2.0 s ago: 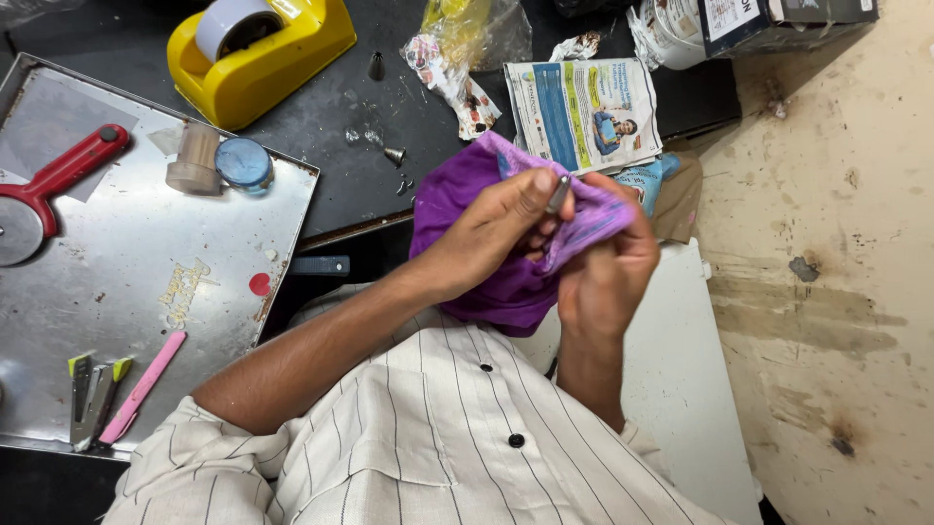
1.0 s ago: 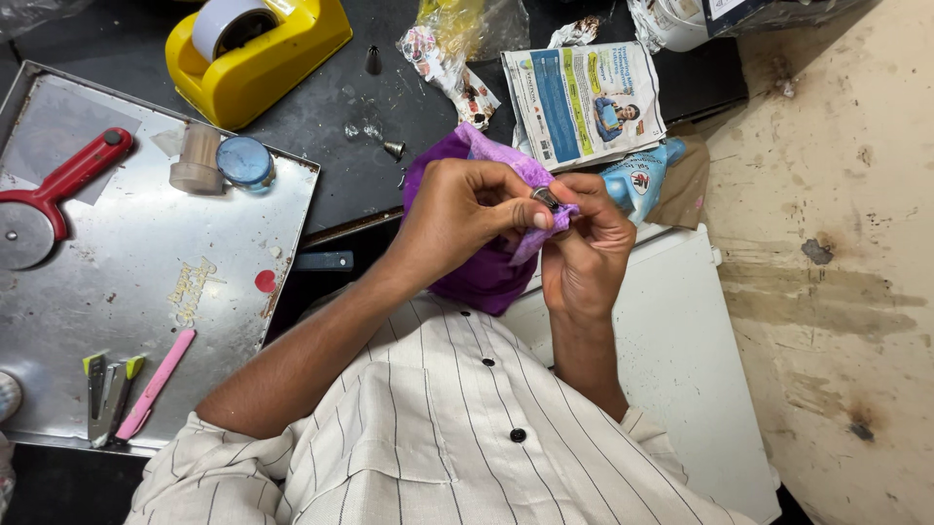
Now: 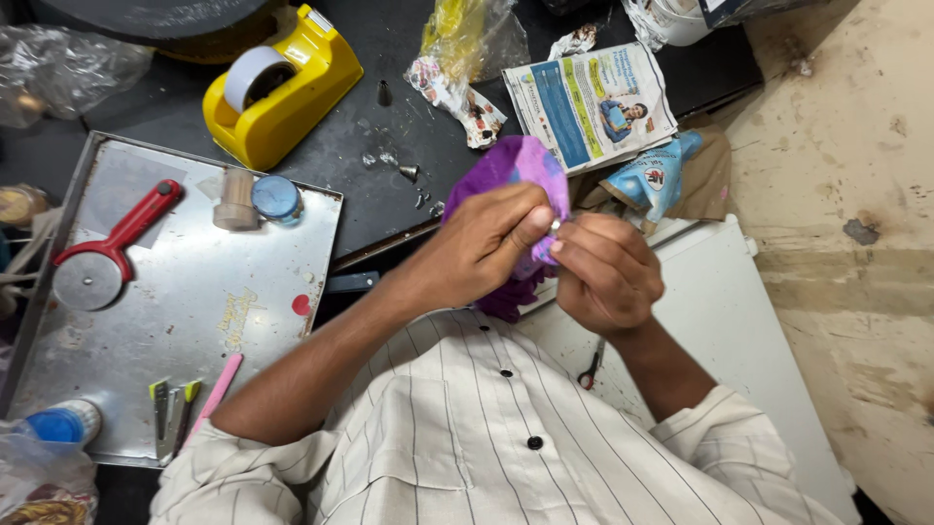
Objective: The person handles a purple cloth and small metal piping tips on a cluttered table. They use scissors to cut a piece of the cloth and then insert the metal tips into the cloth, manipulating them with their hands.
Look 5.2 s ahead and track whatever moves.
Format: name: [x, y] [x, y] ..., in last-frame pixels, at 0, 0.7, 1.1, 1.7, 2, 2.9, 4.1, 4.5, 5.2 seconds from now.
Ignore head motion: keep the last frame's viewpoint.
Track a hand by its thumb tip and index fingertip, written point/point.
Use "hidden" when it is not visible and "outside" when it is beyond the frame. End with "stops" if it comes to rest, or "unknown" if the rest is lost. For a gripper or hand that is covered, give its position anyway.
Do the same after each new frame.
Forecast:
purple patterned cloth: [508, 197] [523, 231] [509, 214] [558, 215] [587, 221] [563, 205] [579, 213] [595, 225] [593, 223]
long metal piping tip: [555, 225] [524, 203] [511, 222] [457, 154] outside outside stops
shiny metal piping tip: [409, 172] [409, 172] [409, 172] [409, 172] [409, 172] [409, 172] hidden [497, 192] [492, 227]
left hand: [546, 213]/[532, 232] [536, 219]/[527, 203] [522, 200]/[489, 237] [454, 163]/[456, 159] outside outside [433, 140]/[445, 111] [480, 195]/[487, 140] [464, 212]/[494, 161]
right hand: [554, 234]/[557, 241] [550, 222]/[561, 199] [561, 250]/[556, 250] [659, 216]/[684, 212] [681, 223]/[701, 228] [639, 213]/[662, 209] [626, 214]/[636, 212] [643, 223]/[639, 213] [652, 223]/[641, 214]

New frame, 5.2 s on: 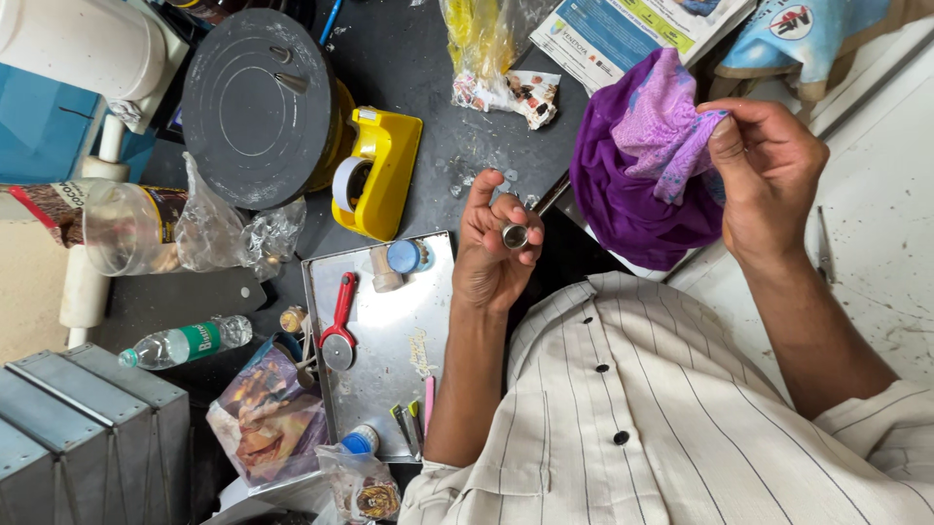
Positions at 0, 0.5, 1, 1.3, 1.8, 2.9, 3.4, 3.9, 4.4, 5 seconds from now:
purple patterned cloth: [645, 160] [639, 156] [588, 188] [572, 170] [567, 206] [585, 202] [572, 231] [571, 250] [567, 240] [569, 237]
shiny metal piping tip: [514, 236] [516, 213] [524, 188] [561, 199] [534, 168] [467, 208] [466, 205] [437, 223] [437, 220] [465, 205]
left hand: [483, 238]/[500, 177] [489, 219]/[504, 195] [500, 190]/[511, 172] [540, 191]/[544, 158] [521, 164]/[528, 142] [499, 191]/[518, 182] [554, 178]/[571, 150] [556, 192]/[555, 164] [547, 182]/[555, 157] [564, 174]/[570, 153]
right hand: [715, 119]/[707, 113] [723, 116]/[716, 106] [614, 217]/[614, 191] [586, 200]/[583, 196] [584, 178]/[616, 162] [631, 202]/[635, 164] [587, 193]/[578, 173] [588, 176]/[589, 136] [585, 181]/[602, 143] [583, 173]/[607, 138]

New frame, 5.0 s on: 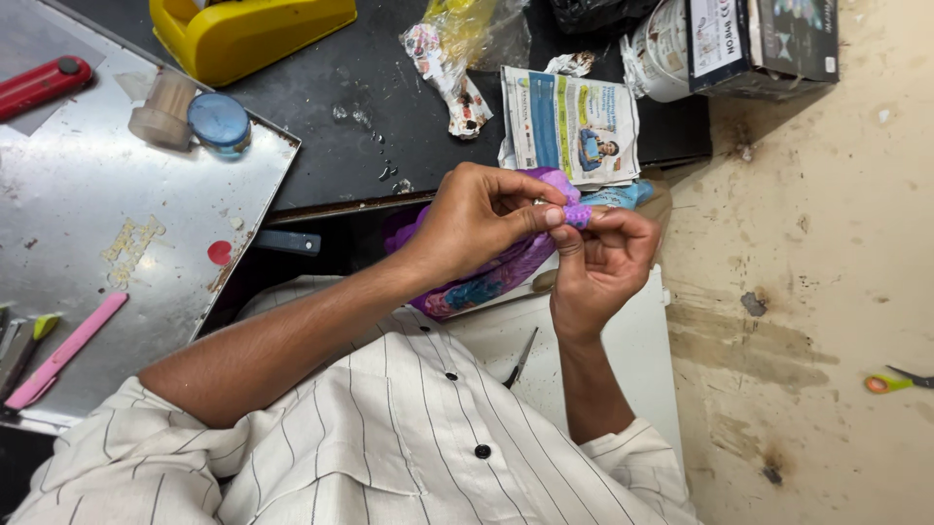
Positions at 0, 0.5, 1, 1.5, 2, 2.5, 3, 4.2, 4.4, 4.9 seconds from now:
purple patterned cloth: [504, 262] [491, 254] [451, 233] [458, 249] [431, 216] [430, 215] [435, 220] [447, 224] [445, 231] [448, 195]
shiny metal piping tip: [555, 207] [537, 193] hidden hidden hidden hidden [491, 158] [484, 207] [490, 205] [416, 179]
left hand: [557, 217]/[560, 200] [534, 170]/[530, 205] [536, 170]/[519, 195] [537, 177]/[487, 220] [529, 128]/[489, 169] [536, 104]/[502, 148] [513, 121]/[469, 170] [505, 159]/[455, 210] [508, 168]/[467, 202] [425, 146]/[407, 179]
right hand: [561, 225]/[605, 218] [562, 215]/[597, 205] [525, 210]/[569, 184] [504, 222]/[541, 218] [502, 184]/[553, 175] [516, 167]/[569, 141] [492, 175]/[540, 152] [529, 228]/[552, 204] [541, 221]/[554, 193] [539, 183]/[550, 170]

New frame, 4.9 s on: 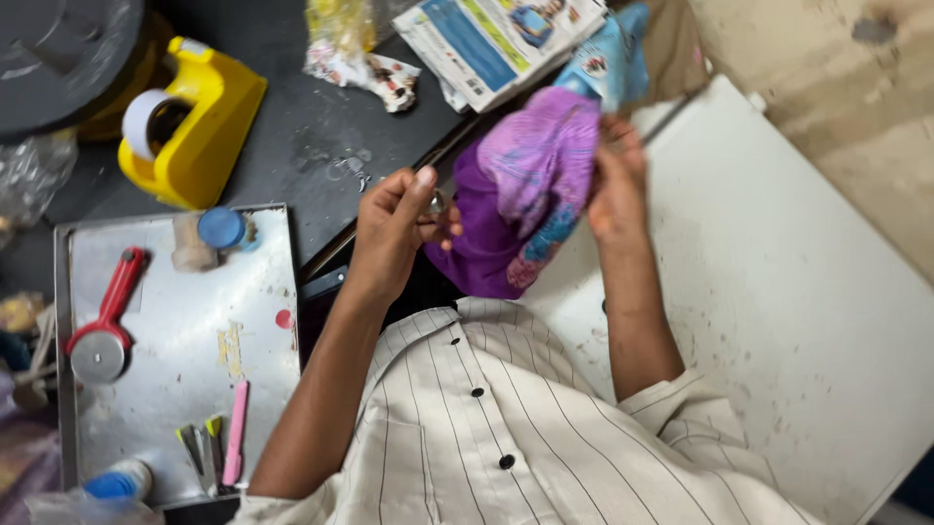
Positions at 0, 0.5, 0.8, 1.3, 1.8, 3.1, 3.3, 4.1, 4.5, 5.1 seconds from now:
purple patterned cloth: [522, 190] [566, 193] stops
shiny metal piping tip: [435, 203] [478, 199] [507, 200] [529, 200] [536, 192] [637, 158] [662, 154] [653, 124] [703, 122] [637, 74]
scissors with red-black handles: [604, 306] [639, 267] [656, 273] [640, 228] [618, 214] [684, 185] [702, 178] [724, 161] [731, 162] [739, 121]
left hand: [427, 173]/[429, 206] [492, 202]/[478, 196] [521, 208]/[518, 195] [537, 209]/[535, 188] [548, 198]/[540, 181] [637, 170]/[642, 145] [664, 164]/[674, 136] [663, 140]/[660, 109] [708, 138]/[722, 99] [640, 95]/[618, 12]
right hand: [589, 138]/[599, 118] [624, 281]/[650, 269] [642, 291]/[654, 288] [634, 238]/[641, 236] [604, 231]/[604, 215] [656, 204]/[677, 189] [669, 193]/[690, 176] [663, 179]/[683, 157] [667, 181]/[675, 158] [653, 146]/[673, 125]

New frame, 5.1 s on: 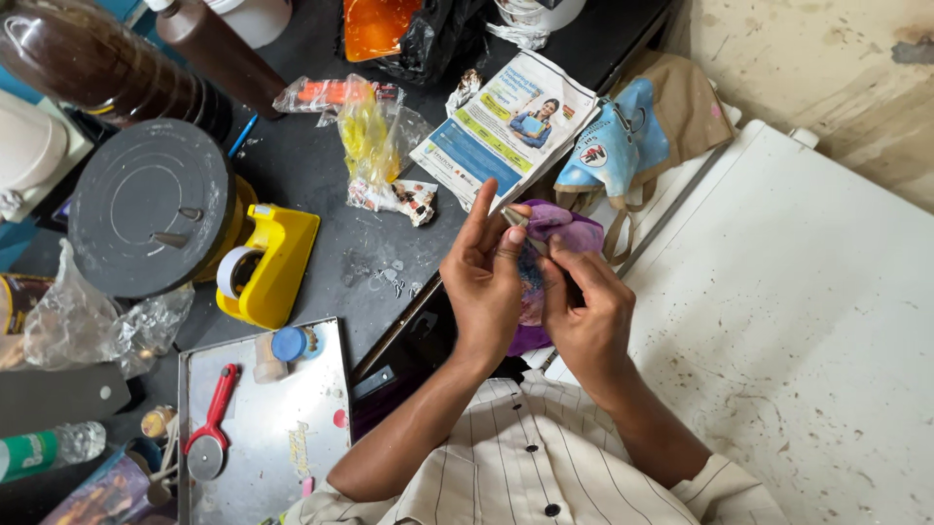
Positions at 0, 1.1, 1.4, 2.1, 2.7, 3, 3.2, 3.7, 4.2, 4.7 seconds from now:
shiny metal piping tip: [515, 217] [538, 219] [551, 225] [545, 246] [505, 252] [517, 266] [544, 268] [527, 256] hidden hidden
scissors with red-black handles: [541, 248] [555, 248] [566, 251] [568, 320] [581, 328] [561, 298] [590, 283] [603, 255] [634, 368] [726, 394]
left hand: [521, 231]/[489, 181] [537, 228]/[536, 183] [540, 230]/[551, 204] [537, 251]/[568, 243] [505, 264]/[503, 244] [512, 270]/[521, 262] [524, 270]/[541, 265] [508, 251]/[524, 259] [483, 274]/[485, 279] [475, 287]/[474, 289]
right hand: [546, 266]/[554, 249] [561, 263]/[555, 256] [575, 265]/[571, 257] [581, 305]/[568, 320] [582, 308]/[572, 321] [566, 307]/[562, 301] [587, 283]/[580, 268] [593, 266]/[592, 255] [628, 363]/[632, 362] [721, 402]/[730, 395]

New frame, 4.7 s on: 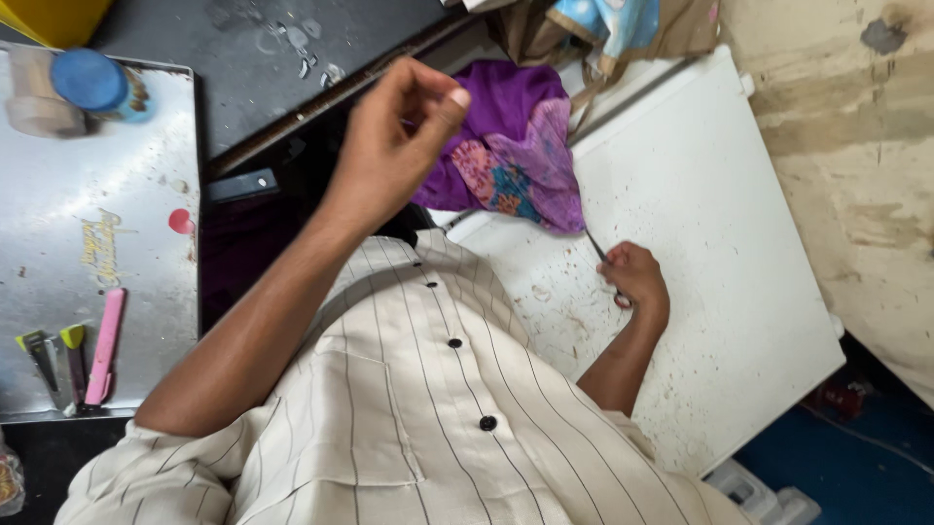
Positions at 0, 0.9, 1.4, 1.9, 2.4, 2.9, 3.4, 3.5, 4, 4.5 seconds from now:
purple patterned cloth: [504, 149] [447, 153] [433, 40] outside [343, 6] outside outside outside outside outside
shiny metal piping tip: hidden hidden [227, 140] [181, 66] [291, 73] [437, 38] [559, 9] outside hidden hidden
scissors with red-black handles: [604, 260] [594, 188] stops
left hand: [460, 98]/[449, 99] [369, 132]/[360, 125] [235, 155]/[226, 143] [173, 86]/[164, 65] [264, 68]/[293, 67] [462, 24]/[468, 32] outside/[550, 7] outside/[566, 6] outside outside
right hand: [597, 265]/[605, 260] [488, 151]/[508, 127] outside outside outside [493, 25]/outside outside outside [598, 8]/outside [590, 21]/outside

